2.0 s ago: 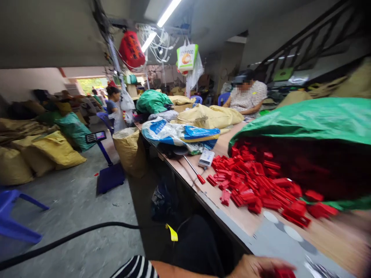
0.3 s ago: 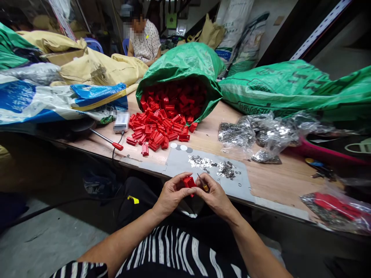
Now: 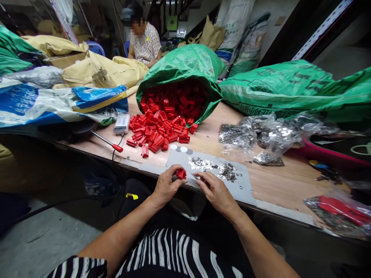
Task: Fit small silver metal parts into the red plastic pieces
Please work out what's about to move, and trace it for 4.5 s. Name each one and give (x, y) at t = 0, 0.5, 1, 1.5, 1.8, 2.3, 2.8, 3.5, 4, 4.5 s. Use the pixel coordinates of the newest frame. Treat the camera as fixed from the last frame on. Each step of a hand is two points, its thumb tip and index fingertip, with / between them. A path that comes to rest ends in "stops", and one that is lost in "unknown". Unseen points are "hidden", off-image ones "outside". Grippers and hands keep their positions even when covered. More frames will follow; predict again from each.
red plastic piece: (181, 174) (181, 175) (181, 176) (179, 178) (178, 182) (183, 191) (183, 192) hidden hidden hidden
small yellow-handled screwdriver: (197, 178) (190, 181) (189, 181) (193, 179) (193, 186) hidden hidden hidden hidden hidden
left hand: (187, 181)/(186, 170) (186, 181)/(188, 169) (187, 181)/(188, 170) (187, 184)/(185, 175) (182, 178)/(180, 177) (179, 180)/(186, 185) (179, 181)/(184, 184) (181, 189)/(176, 193) (178, 190)/(175, 190) (174, 187)/(180, 188)
right hand: (198, 180)/(193, 176) (193, 181)/(189, 180) (192, 182)/(188, 182) (197, 180)/(191, 178) (199, 190)/(194, 184) (192, 197)/(185, 185) (194, 191)/(185, 188) (179, 162)/(175, 160) (163, 146)/(158, 140) (168, 161)/(167, 157)

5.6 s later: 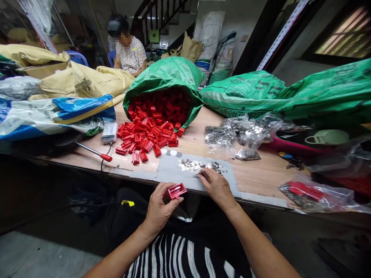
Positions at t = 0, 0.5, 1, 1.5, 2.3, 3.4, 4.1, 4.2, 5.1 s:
red plastic piece: (177, 191) (180, 191) (178, 194) (181, 199) (182, 200) (185, 202) (186, 205) (187, 205) (173, 190)
small yellow-handled screwdriver: hidden (198, 186) (193, 187) (191, 194) (200, 190) (200, 195) (199, 197) (199, 197) hidden
left hand: (182, 198)/(178, 186) (182, 197)/(183, 185) (175, 186)/(181, 187) (179, 191)/(185, 191) (179, 189)/(186, 187) (189, 207)/(191, 195) (189, 213)/(191, 200) (189, 212)/(190, 199) (175, 193)/(172, 179)
right hand: (201, 175)/(199, 175) (192, 188)/(192, 187) (190, 188)/(187, 186) (191, 195)/(186, 195) (192, 191)/(193, 192) (188, 198)/(195, 197) (193, 204)/(196, 199) (193, 206)/(195, 199) (194, 170)/(191, 170)

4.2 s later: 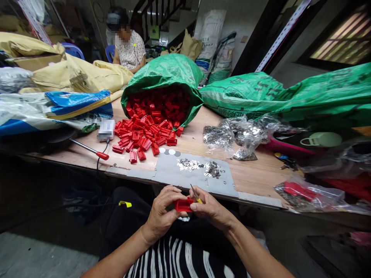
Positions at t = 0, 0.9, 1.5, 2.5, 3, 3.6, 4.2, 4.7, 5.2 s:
red plastic piece: (185, 205) (171, 190) (172, 191) (178, 188) (180, 191) (179, 190) (179, 188) stops
small yellow-handled screwdriver: (197, 197) hidden hidden (192, 179) (192, 183) (192, 184) (197, 193) (192, 195) (194, 191)
left hand: (187, 212)/(188, 199) (173, 192)/(170, 179) (174, 193)/(171, 180) (183, 192)/(181, 181) (184, 194)/(185, 182) (183, 194)/(184, 181) (183, 192)/(182, 176) (184, 189)/(181, 175) (181, 184)/(179, 170)
right hand: (192, 206)/(193, 199) (192, 169)/(189, 169) (192, 167)/(192, 168) (184, 180)/(186, 182) (186, 183)/(185, 182) (185, 184)/(187, 185) (188, 192)/(186, 190) (186, 196)/(182, 194) (186, 191)/(185, 191)

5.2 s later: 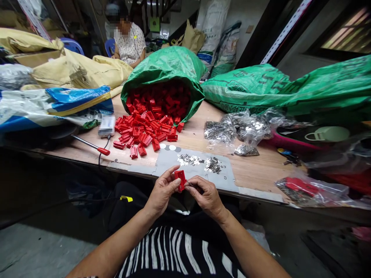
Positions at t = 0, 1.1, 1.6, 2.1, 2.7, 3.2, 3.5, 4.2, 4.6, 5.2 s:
red plastic piece: (180, 181) (179, 179) (177, 174) (176, 174) (177, 174) (175, 177) (177, 177) (176, 176) (176, 178) (181, 183)
small yellow-handled screwdriver: (194, 186) (194, 179) (187, 179) (186, 179) (184, 180) (185, 181) (186, 181) (188, 176) (190, 180) (191, 182)
left hand: (181, 179)/(179, 165) (184, 185)/(182, 166) (179, 178)/(184, 168) (180, 179)/(183, 169) (178, 179)/(183, 170) (179, 180)/(181, 173) (179, 180)/(182, 171) (180, 180)/(182, 172) (180, 175)/(177, 172) (177, 177)/(180, 178)
right hand: (186, 186)/(185, 186) (195, 181)/(188, 175) (188, 179)/(184, 179) (187, 178)/(183, 179) (186, 179)/(183, 180) (189, 181)/(186, 181) (188, 180)/(186, 182) (189, 177)/(185, 177) (193, 182)/(187, 175) (190, 187)/(183, 177)

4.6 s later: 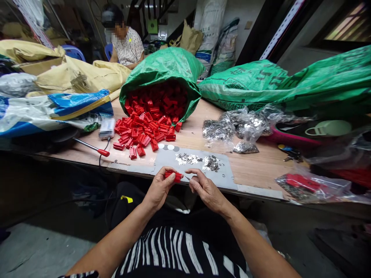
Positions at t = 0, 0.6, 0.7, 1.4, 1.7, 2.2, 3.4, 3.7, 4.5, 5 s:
red plastic piece: (173, 176) (178, 181) (178, 181) (180, 184) (178, 188) hidden hidden hidden hidden hidden
red plastic piece: (154, 144) (154, 144) (154, 144) (154, 144) (154, 144) (154, 144) (175, 189) (174, 188) (173, 183) (174, 183)
small yellow-handled screwdriver: (188, 178) (188, 180) (188, 180) hidden hidden hidden hidden hidden (198, 169) (189, 181)
left hand: (176, 174)/(174, 171) (174, 176)/(178, 176) (174, 176)/(178, 176) (175, 177)/(178, 178) (175, 183)/(177, 184) (172, 187)/(172, 187) (175, 185)/(175, 178) (175, 183)/(174, 176) (178, 185)/(173, 176) (180, 187)/(175, 175)
right hand: (191, 180)/(185, 173) (187, 185)/(180, 176) (186, 184)/(180, 175) (187, 179)/(181, 179) (186, 175)/(180, 175) (164, 160)/(160, 155) (202, 162)/(200, 159) (203, 160)/(203, 161) (200, 170)/(197, 169) (185, 183)/(184, 184)

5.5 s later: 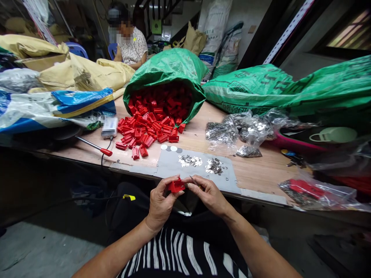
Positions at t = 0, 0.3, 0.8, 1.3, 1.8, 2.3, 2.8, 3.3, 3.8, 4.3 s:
red plastic piece: (176, 186) (177, 188) (184, 201) (184, 200) (179, 193) (178, 192) (175, 187) (176, 182) (178, 182) (174, 175)
small yellow-handled screwdriver: (195, 183) (196, 183) (197, 192) (196, 195) (206, 175) (205, 168) (205, 161) (194, 181) (195, 183) (189, 178)
left hand: (183, 191)/(179, 179) (185, 194)/(180, 180) (189, 205)/(189, 191) (189, 207)/(188, 193) (184, 197)/(182, 185) (183, 196)/(180, 185) (179, 188)/(176, 180) (177, 183)/(175, 169) (178, 183)/(177, 170) (179, 180)/(180, 169)
right hand: (188, 183)/(184, 184) (186, 184)/(189, 185) (190, 198)/(194, 196) (190, 201)/(194, 197) (196, 176)/(196, 176) (194, 164)/(193, 164) (199, 162)/(198, 163) (184, 183)/(187, 186) (187, 188)/(186, 182) (188, 179)/(184, 176)

